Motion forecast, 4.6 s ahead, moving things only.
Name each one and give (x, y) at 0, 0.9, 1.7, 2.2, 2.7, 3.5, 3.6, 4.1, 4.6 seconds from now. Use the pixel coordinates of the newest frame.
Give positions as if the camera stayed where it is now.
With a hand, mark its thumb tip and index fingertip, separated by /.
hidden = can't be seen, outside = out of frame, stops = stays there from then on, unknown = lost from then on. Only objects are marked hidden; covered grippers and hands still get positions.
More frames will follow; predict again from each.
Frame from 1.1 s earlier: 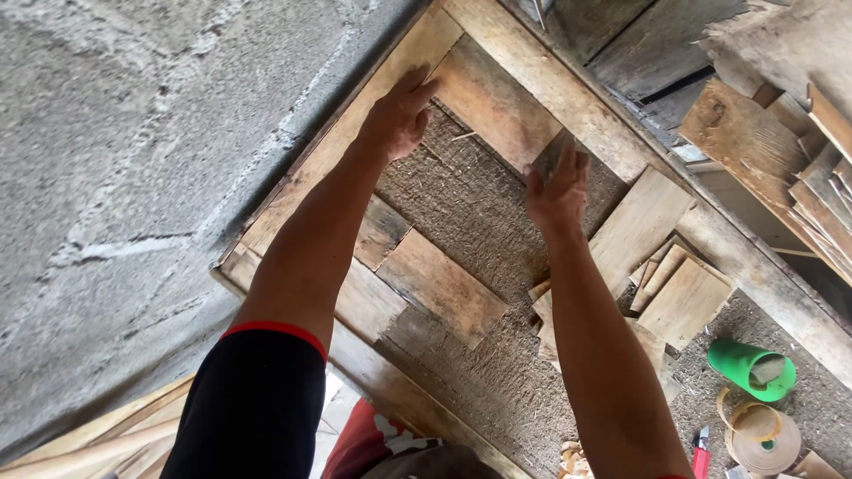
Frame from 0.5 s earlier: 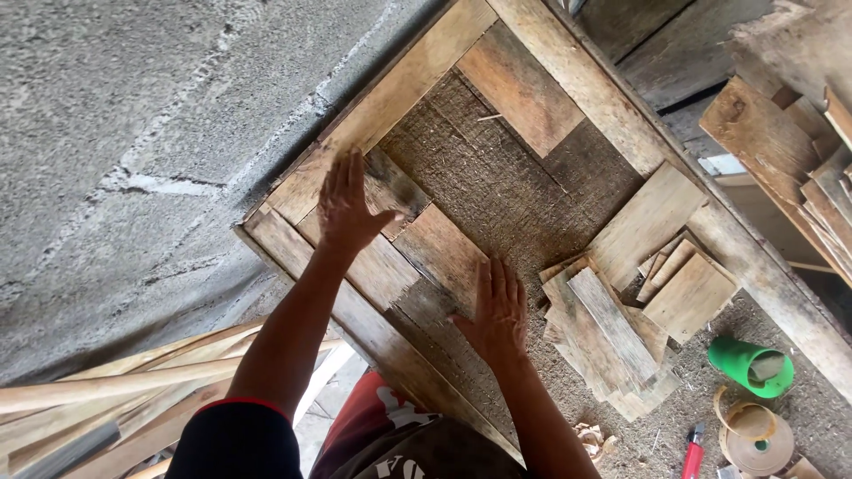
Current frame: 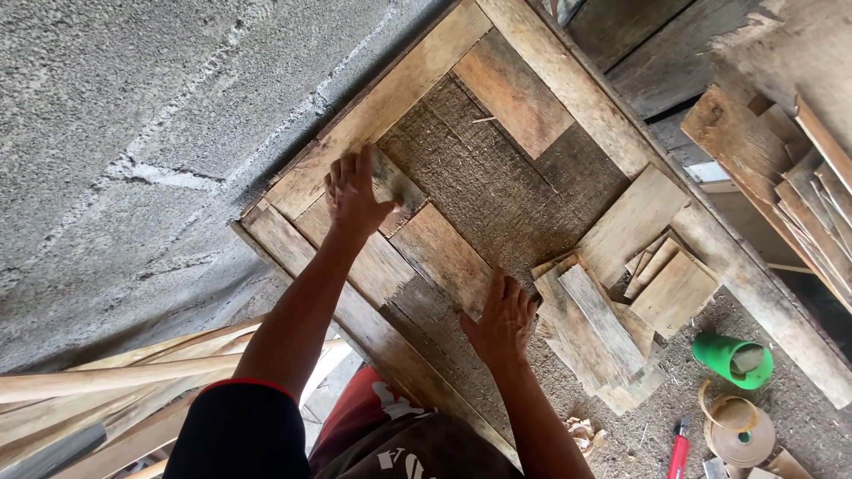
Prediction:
short dark-stained wood veneer piece: (391, 189) (448, 154) (467, 129) stops
left hand: (397, 209)/(366, 140) (428, 128)/(423, 107) (434, 123)/(435, 111) (445, 151)/(437, 101) stops
right hand: (460, 319)/(504, 263) (480, 208)/(499, 188) (494, 154)/(490, 156) (492, 151)/(489, 154) (489, 151)/(488, 155) (480, 158)/(502, 142) (480, 160)/(504, 145) (521, 164)/(521, 162) (486, 194)/(491, 189)

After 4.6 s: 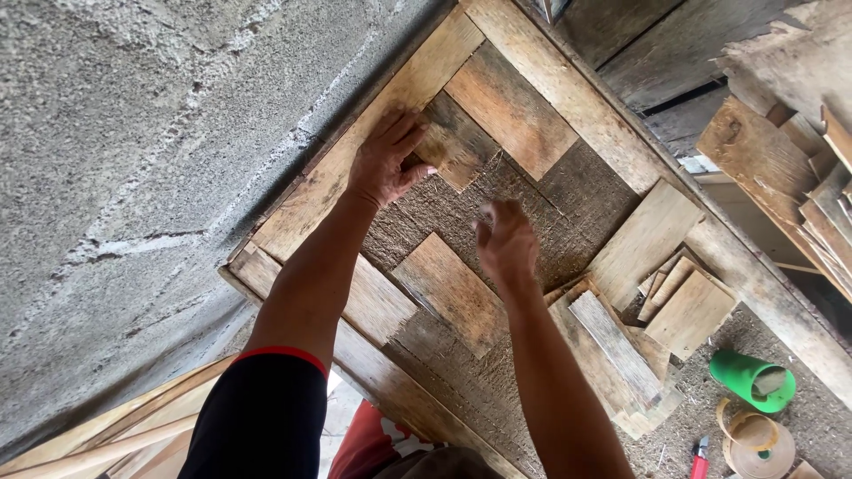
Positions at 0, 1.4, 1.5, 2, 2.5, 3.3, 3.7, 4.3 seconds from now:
short dark-stained wood veneer piece: (454, 141) (444, 121) stops
long reddish-tan wood veneer piece: (451, 293) (461, 299) (463, 284) (437, 221) (429, 196) (429, 193) (429, 196) (428, 217)
left hand: (438, 171)/(426, 120) (407, 271)/(408, 259) (404, 254)/(406, 242) (371, 190)/(365, 174) (371, 172)/(376, 160) (383, 185)/(376, 162) (381, 188)/(367, 154) (349, 170)/(367, 157)
right hand: (482, 216)/(486, 210) (501, 335)/(507, 333) (505, 323)/(510, 323) (478, 261)/(476, 264) (469, 231)/(468, 232) (468, 228)/(471, 228) (471, 232)/(474, 230) (488, 248)/(487, 246)

